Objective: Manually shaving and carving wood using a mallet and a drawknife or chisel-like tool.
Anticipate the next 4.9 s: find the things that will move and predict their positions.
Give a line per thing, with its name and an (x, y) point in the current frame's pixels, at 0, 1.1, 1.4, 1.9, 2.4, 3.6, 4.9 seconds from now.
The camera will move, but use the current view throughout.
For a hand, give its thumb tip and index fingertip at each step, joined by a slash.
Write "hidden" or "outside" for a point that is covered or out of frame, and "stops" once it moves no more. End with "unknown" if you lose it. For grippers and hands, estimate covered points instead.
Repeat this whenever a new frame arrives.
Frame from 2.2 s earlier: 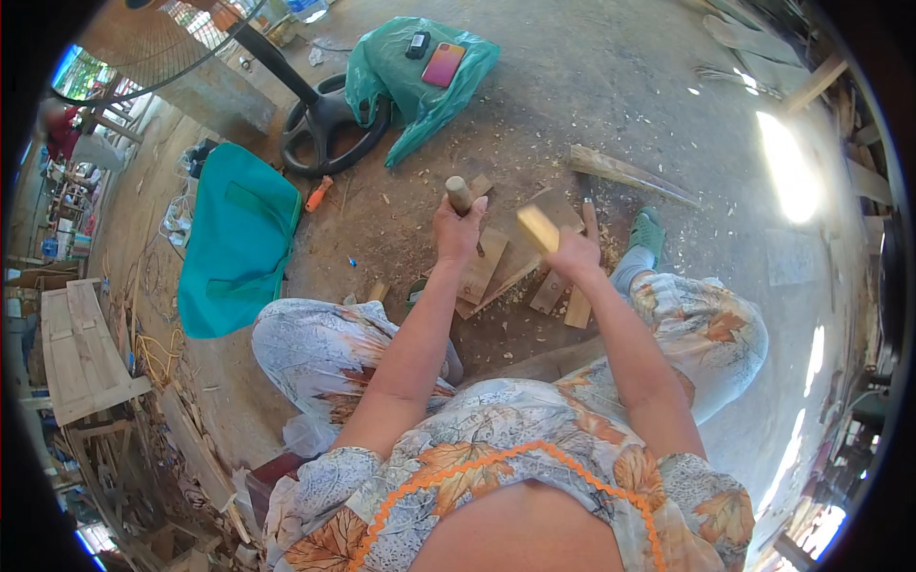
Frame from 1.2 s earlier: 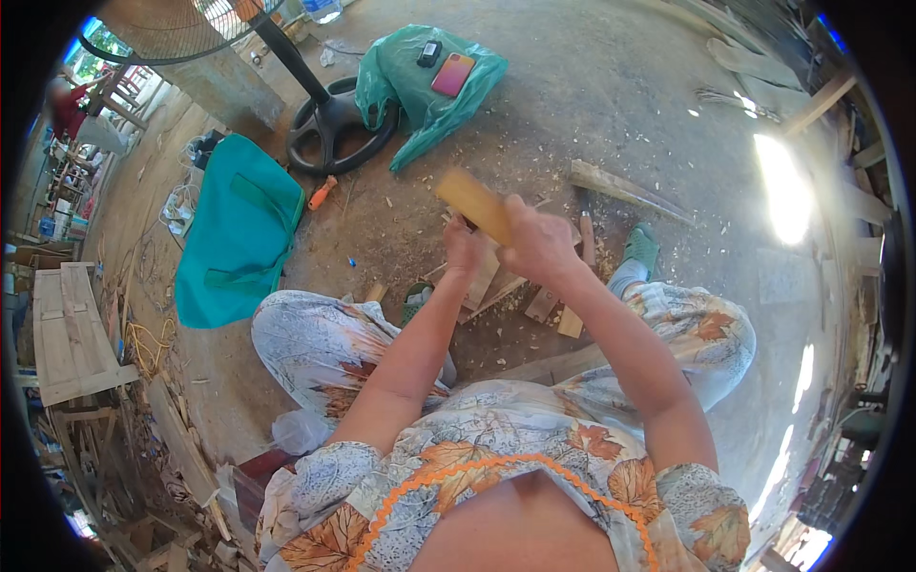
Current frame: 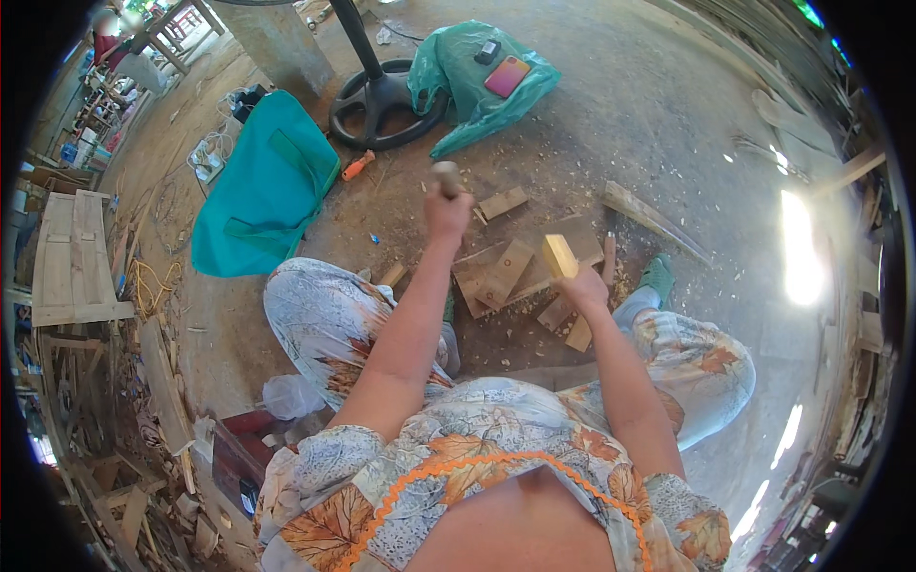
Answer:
wooden-handled chisel: (448, 190) (473, 261) (502, 261) (498, 211) (475, 197) (521, 230) (600, 193)
yellow wooden block mallet: (563, 262) (567, 272) (576, 278) (574, 285) (572, 292) (569, 297) (570, 301)
left hand: (464, 200)/(461, 197) (504, 281)/(494, 266) (531, 268)/(528, 262) (493, 230)/(500, 220) (466, 216)/(476, 203) (499, 247)/(509, 242) (587, 217)/(587, 201)
right hand: (556, 282)/(572, 279) (564, 304)/(582, 286) (574, 303)/(588, 285) (575, 299)/(580, 282) (580, 262)/(589, 263) (560, 248)/(566, 252) (615, 204)/(614, 198)

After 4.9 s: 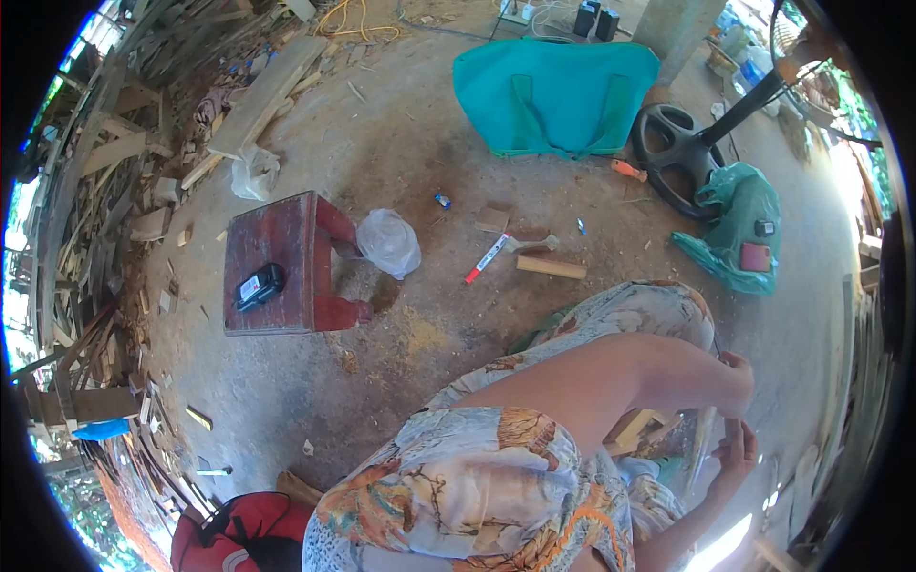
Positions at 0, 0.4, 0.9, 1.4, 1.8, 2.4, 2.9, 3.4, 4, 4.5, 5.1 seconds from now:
wooden-handled chisel: (731, 408) (723, 405) (721, 398) (730, 405) (712, 367) (658, 366) (706, 348) (685, 342) (679, 352) stops
yellow wooden block mallet: (631, 432) (631, 432) (631, 432) (631, 432) (631, 432) (631, 432) (631, 432) (628, 408) stops
left hand: (713, 410)/(719, 399) (708, 408)/(715, 397) (704, 401)/(709, 390) (712, 403)/(718, 393) (702, 360)/(704, 357) (651, 362)/(654, 358) (717, 360)/(706, 347) (692, 355)/(686, 344) (684, 366)/(679, 355) stops
right hand: (738, 431)/(738, 425) (711, 502)/(710, 497) (683, 480)/(680, 478) (671, 477)/(666, 475) (654, 532)/(648, 528) (746, 519)/(745, 515) (684, 463)/(693, 457) (613, 422)/(627, 421) stops

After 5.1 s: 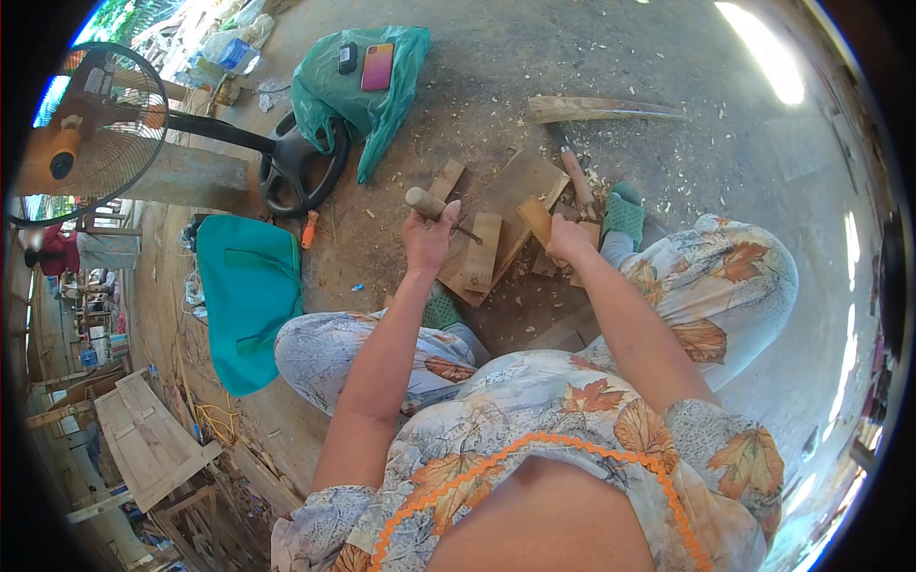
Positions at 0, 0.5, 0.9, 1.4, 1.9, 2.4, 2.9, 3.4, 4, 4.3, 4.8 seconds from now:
wooden-handled chisel: (438, 212) (440, 213) (441, 214) (450, 210) (453, 211) (428, 212) (465, 239) (464, 270) (459, 176) (427, 174) (437, 193)
yellow wooden block mallet: (541, 226) (539, 227) (540, 222) (443, 130) (443, 149) (674, 111) (690, 130) (710, 142) (702, 141) (666, 143) (552, 216)
flat wooden workpiece with carved circle: (481, 253) (481, 253) (481, 253) (481, 253) (481, 253) (481, 253) (481, 253) (487, 247) (494, 236) stops
left hand: (455, 204)/(448, 207) (457, 206)/(450, 209) (458, 207)/(448, 209) (465, 209)/(455, 201) (469, 210)/(460, 199) (434, 201)/(430, 201) (478, 241)/(472, 227) (498, 274)/(483, 227) (478, 179)/(460, 174) (443, 161)/(436, 166) (444, 173)/(440, 180)
right hand: (553, 245)/(558, 228) (552, 248)/(558, 228) (543, 240)/(554, 222) (450, 180)/(461, 125) (441, 219)/(448, 157) (672, 187)/(674, 106) (706, 200)/(708, 118) (720, 197)/(722, 128) (709, 194)/(714, 130) (665, 191)/(681, 128) (541, 227)/(546, 220)

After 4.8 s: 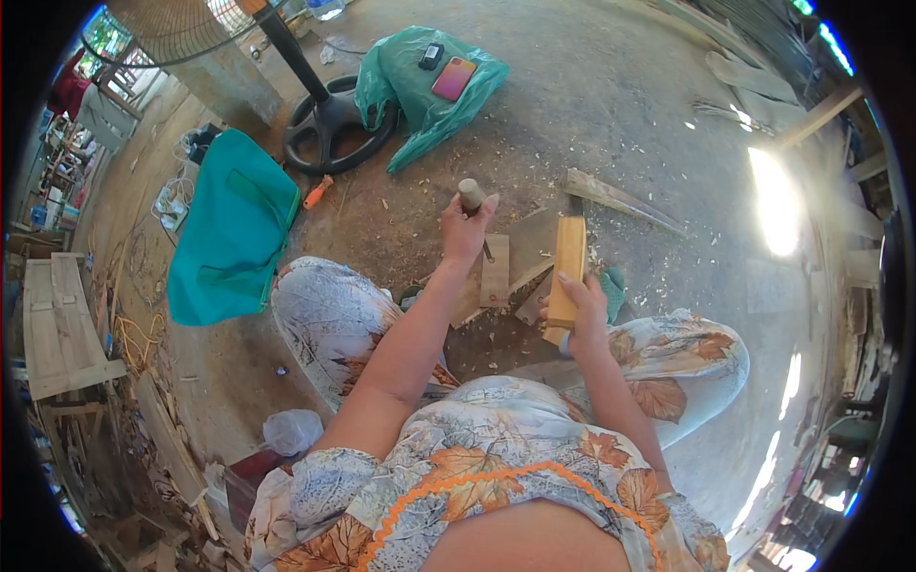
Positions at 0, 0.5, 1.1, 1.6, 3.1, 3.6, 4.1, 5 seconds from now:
wooden-handled chisel: (475, 212) (481, 210) (485, 213) (490, 217) (460, 154) (480, 204) (478, 218) (480, 218)
yellow wooden block mallet: (567, 270) (558, 274) (561, 272) (554, 267) (536, 289) stops
left hand: (492, 197)/(482, 202) (501, 201)/(489, 207) (505, 204)/(490, 211) (510, 215)/(498, 216) (494, 161)/(483, 148) (480, 226)/(493, 206) (475, 233)/(485, 217) (480, 239)/(485, 221)
right hand: (565, 275)/(566, 271) (555, 279)/(557, 279) (555, 279)/(558, 277) (545, 277)/(556, 264) (546, 198)/(546, 202) unknown

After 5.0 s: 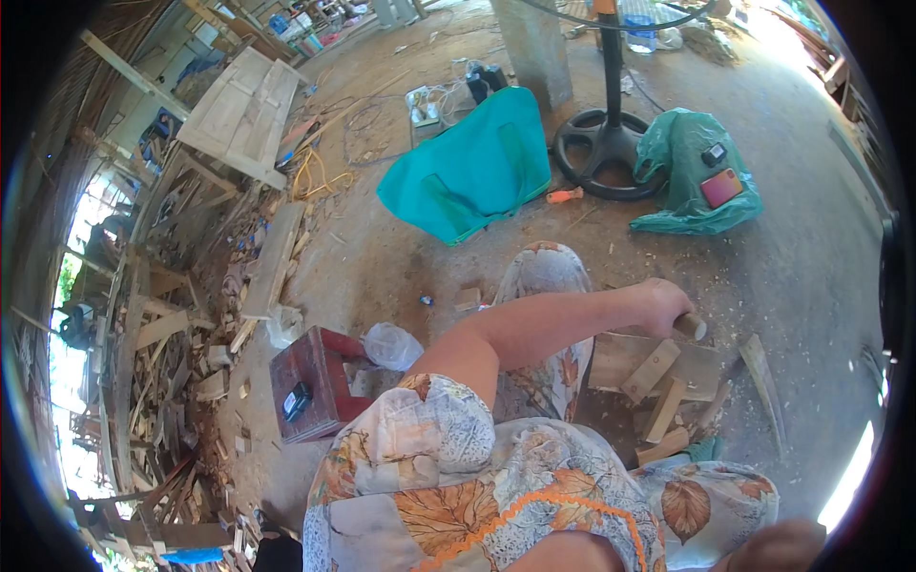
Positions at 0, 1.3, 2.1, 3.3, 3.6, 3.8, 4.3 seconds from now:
wooden-handled chisel: (678, 320) (662, 328) (663, 337) (685, 303) (668, 298) (670, 311) (671, 315)
left hand: (668, 336)/(680, 325) (647, 334)/(660, 324) (657, 357)/(672, 343) (691, 327)/(689, 309) (692, 302)/(682, 300) (692, 313)/(681, 310) (690, 318)/(679, 316)
right hand: outside (743, 470)/(754, 402) (781, 424)/(772, 416) (714, 391)/(742, 379) (644, 418)/(669, 410) (647, 416)/(662, 411) (650, 416)/(661, 413)

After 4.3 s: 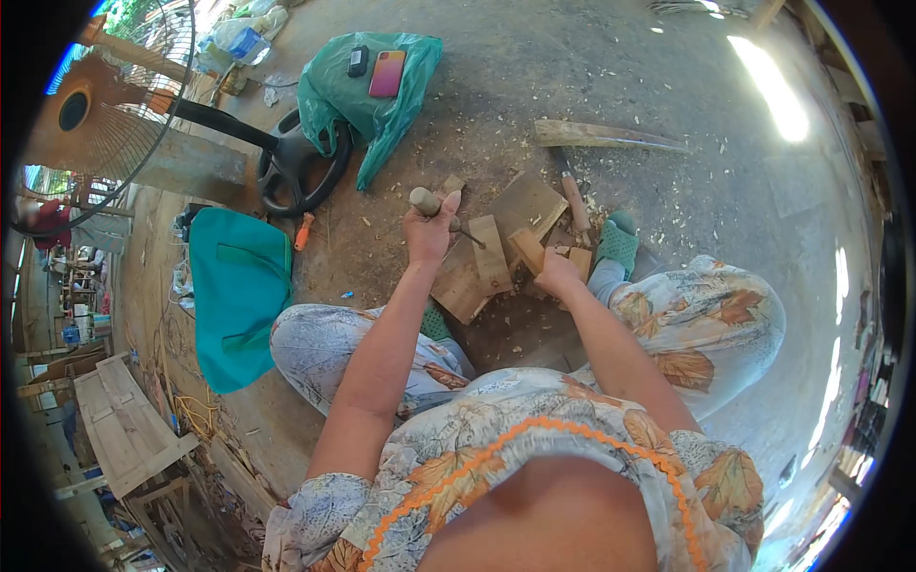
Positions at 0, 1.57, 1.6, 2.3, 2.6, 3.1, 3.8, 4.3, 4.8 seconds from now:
wooden-handled chisel: (441, 214) (460, 212) (461, 207) (472, 203) (454, 208) (461, 207) (501, 267) (471, 200) (448, 213)
yellow wooden block mallet: (532, 255) (445, 207) (449, 197) (458, 176) (518, 172) (553, 261) stops
left hand: (456, 196)/(449, 205) (478, 199)/(467, 193) (478, 200)/(467, 193) (489, 204)/(475, 191) (465, 201)/(454, 192) (465, 224)/(465, 207) (498, 276)/(509, 244) (491, 204)/(478, 191) (465, 199)/(453, 197)
right hand: (545, 274)/(551, 260) (471, 222)/(477, 180) (476, 225)/(481, 183) (478, 216)/(490, 166) (510, 216)/(524, 190) (554, 285)/(569, 269) (561, 278)/(570, 266) stops

